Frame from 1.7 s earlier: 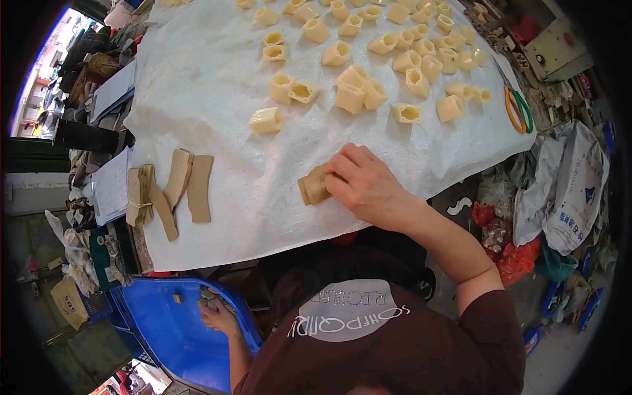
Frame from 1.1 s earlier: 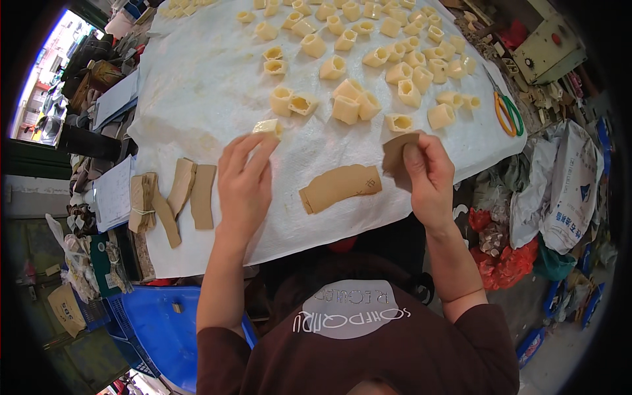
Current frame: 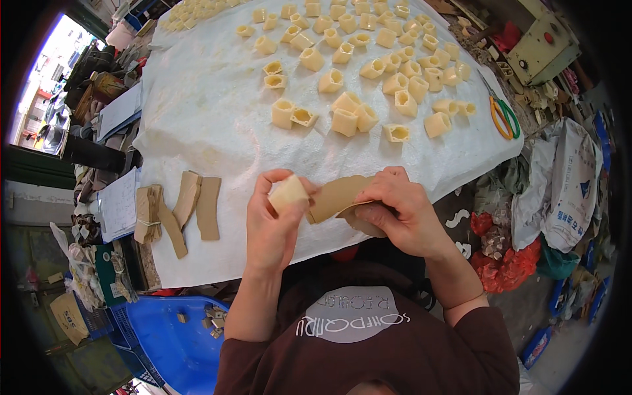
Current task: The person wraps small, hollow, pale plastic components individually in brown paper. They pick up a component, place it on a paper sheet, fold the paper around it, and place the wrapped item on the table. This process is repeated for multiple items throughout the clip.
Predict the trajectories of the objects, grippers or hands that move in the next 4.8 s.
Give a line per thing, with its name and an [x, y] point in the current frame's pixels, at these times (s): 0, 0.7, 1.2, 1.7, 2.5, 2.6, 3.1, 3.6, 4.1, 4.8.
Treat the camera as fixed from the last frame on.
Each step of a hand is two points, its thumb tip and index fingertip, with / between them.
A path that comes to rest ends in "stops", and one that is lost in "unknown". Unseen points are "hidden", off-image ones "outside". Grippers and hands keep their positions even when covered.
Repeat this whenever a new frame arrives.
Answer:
hollow pale plastic component: [288, 195] [335, 227] [340, 230] [342, 227] [349, 225] [347, 225] [343, 218] [335, 215] [344, 240] [352, 225]
brown paper strip: [362, 217] [360, 234] [363, 234] [360, 227] [367, 225] [367, 224] [363, 219] [387, 211] stops
left hand: [302, 200]/[294, 169] [333, 239]/[336, 203] [339, 244]/[338, 206] [344, 239]/[337, 197] [348, 231]/[346, 198] [348, 231]/[347, 199] [332, 220]/[339, 191] [341, 230]/[323, 188] [346, 259]/[338, 229] [372, 264]/[352, 197]
right hand: [362, 219]/[359, 200] [357, 237]/[363, 229] [363, 236]/[368, 231] [360, 224]/[365, 209] [361, 231]/[361, 220] [360, 233]/[360, 219] [357, 245]/[350, 206] [342, 259]/[340, 225] [374, 231]/[377, 225] [370, 235]/[364, 218]

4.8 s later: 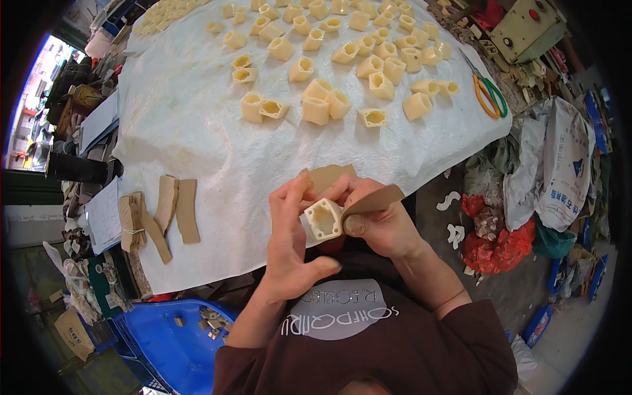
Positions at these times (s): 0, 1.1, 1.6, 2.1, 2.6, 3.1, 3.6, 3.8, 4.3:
hollow pale plastic component: [323, 220] [319, 209] [326, 222] [323, 210] [323, 215] [325, 214] [331, 223] [336, 228] [323, 213]
brown paper strip: [366, 202] [344, 211] [351, 206] [335, 219] [321, 222] [325, 217] [331, 225] [335, 230] [323, 215]
left hand: [349, 260]/[324, 189] [335, 229]/[312, 197] [342, 244]/[323, 203] [338, 228]/[312, 187] [340, 228]/[323, 191] [338, 227]/[318, 202] [349, 236]/[321, 212] [355, 242]/[322, 217] [348, 215]/[313, 202]
right hand: [345, 228]/[338, 211] [346, 206]/[346, 197] [347, 213]/[352, 205] [336, 217]/[347, 205] [331, 234]/[346, 216] [341, 218]/[348, 215] [350, 217]/[343, 192] [359, 219]/[335, 188] [350, 204]/[331, 190]

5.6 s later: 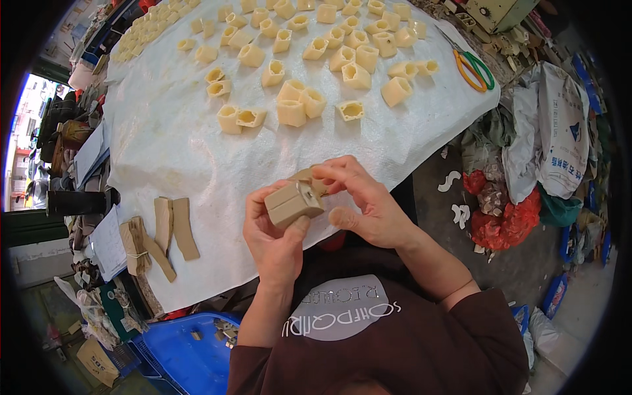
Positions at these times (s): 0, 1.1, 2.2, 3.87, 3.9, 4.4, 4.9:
hollow pale plastic component: [294, 203] [316, 221] [308, 220] [307, 188] [311, 187] [315, 205] [306, 215]
brown paper strip: [289, 204] [328, 236] [311, 231] [320, 182] [322, 181] [314, 195] [305, 204]
left hand: [309, 219]/[275, 189] [323, 251]/[316, 184] [292, 216]/[312, 187] [297, 228]/[265, 176] [298, 224]/[269, 176] [305, 216]/[309, 184] [287, 215]/[304, 196]
right hand: [327, 221]/[313, 172] [321, 240]/[300, 206] [318, 237]/[302, 200] [318, 213]/[310, 163] [321, 209]/[315, 159] [325, 210]/[322, 195] [320, 217]/[315, 205]

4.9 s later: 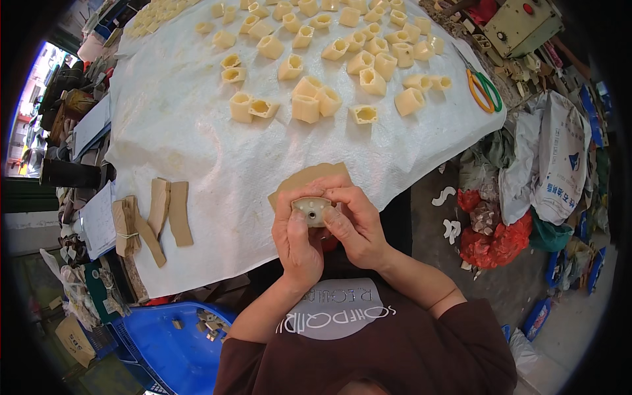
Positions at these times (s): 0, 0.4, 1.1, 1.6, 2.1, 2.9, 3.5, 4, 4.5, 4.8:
hollow pale plastic component: [312, 211] [311, 203] [333, 233] [330, 221] [328, 211] [171, 286] hidden hidden hidden hidden
brown paper strip: [312, 200] [313, 192] [336, 230] [326, 225] [329, 201] [175, 289] hidden hidden hidden hidden
brown paper strip: [306, 178] [306, 178] [306, 178] [306, 178] [306, 178] [292, 206] [297, 209] [297, 194] [309, 177] [321, 162]
left hand: [294, 209]/[312, 192] [308, 216]/[309, 185] [322, 222]/[338, 199] [325, 220]/[336, 192] [304, 198]/[326, 182] [165, 295]/[162, 281] [175, 308]/[161, 309] [243, 177]/[247, 151] [253, 118]/[264, 98] [251, 118]/[261, 98]
right hand: [327, 214]/[322, 202] [338, 207]/[331, 185] [328, 206]/[330, 219] [335, 200]/[310, 200] [344, 193]/[308, 196] [313, 217]/[309, 206] [315, 220]/[313, 204] [315, 210]/[319, 203] [322, 188]/[318, 180] [329, 180]/[328, 170]

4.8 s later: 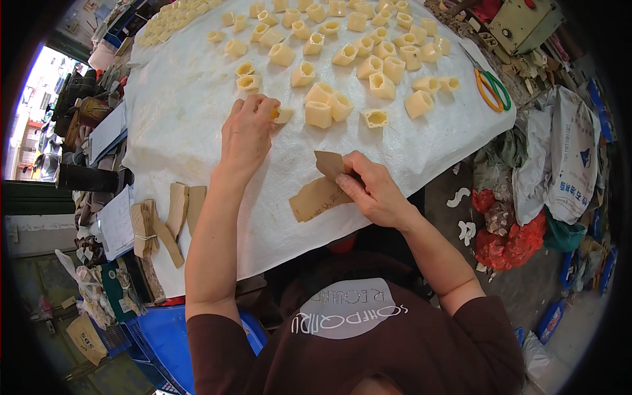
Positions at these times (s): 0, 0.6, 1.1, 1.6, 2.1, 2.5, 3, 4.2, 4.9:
hollow pale plastic component: [280, 116] [248, 97] [281, 192] [310, 223] [314, 230] [316, 230] [322, 231] [312, 220] [319, 231]
brown paper strip: [334, 166] [341, 165] [368, 182] [341, 228] [343, 228] [343, 227] [350, 218] [360, 213] [358, 200]
left hand: [266, 124]/[275, 105] [243, 107]/[244, 90] [266, 181]/[278, 161] [300, 230]/[312, 200] [304, 237]/[318, 211] [309, 237]/[320, 213] [316, 237]/[325, 215] [325, 237]/[312, 217] [332, 256]/[322, 234]
right hand: [342, 183]/[341, 174] [344, 179]/[348, 171] [371, 184]/[372, 170] [334, 234]/[344, 222] [336, 228]/[348, 222] [336, 232]/[346, 222] [336, 223]/[339, 211] [333, 251]/[321, 204] [339, 215]/[334, 207]

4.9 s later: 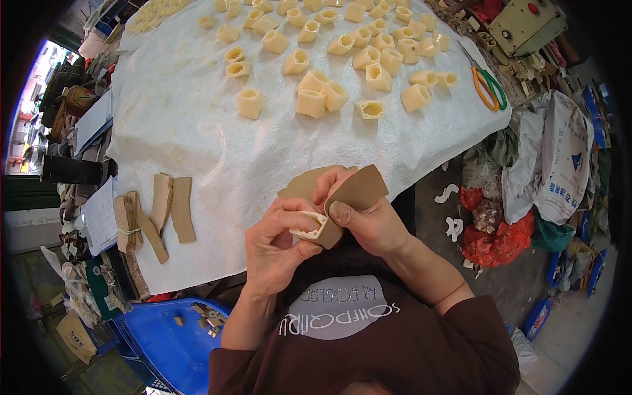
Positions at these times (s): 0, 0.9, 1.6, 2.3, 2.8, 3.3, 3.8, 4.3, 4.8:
hollow pale plastic component: [311, 226] [319, 217] [316, 228] [319, 209] [322, 213] [346, 233] [336, 220] [340, 219] [324, 210]
brown paper strip: [354, 194] [345, 198] [341, 209] [331, 216] [320, 219] [346, 235] [335, 222] [339, 221] [322, 214]
left hand: [325, 253]/[314, 229] [338, 245]/[316, 214] [332, 246]/[315, 208] [338, 225]/[310, 189] [341, 227]/[316, 196] [357, 242]/[350, 226] [353, 236]/[325, 207] [364, 243]/[326, 204] [349, 220]/[311, 203]
right hand: [333, 209]/[327, 201] [333, 207]/[339, 195] [335, 216]/[339, 208] [337, 213]/[347, 206] [332, 228]/[346, 214] [349, 192]/[353, 197] [364, 220]/[335, 173] [364, 201]/[328, 167] [350, 214]/[337, 185]

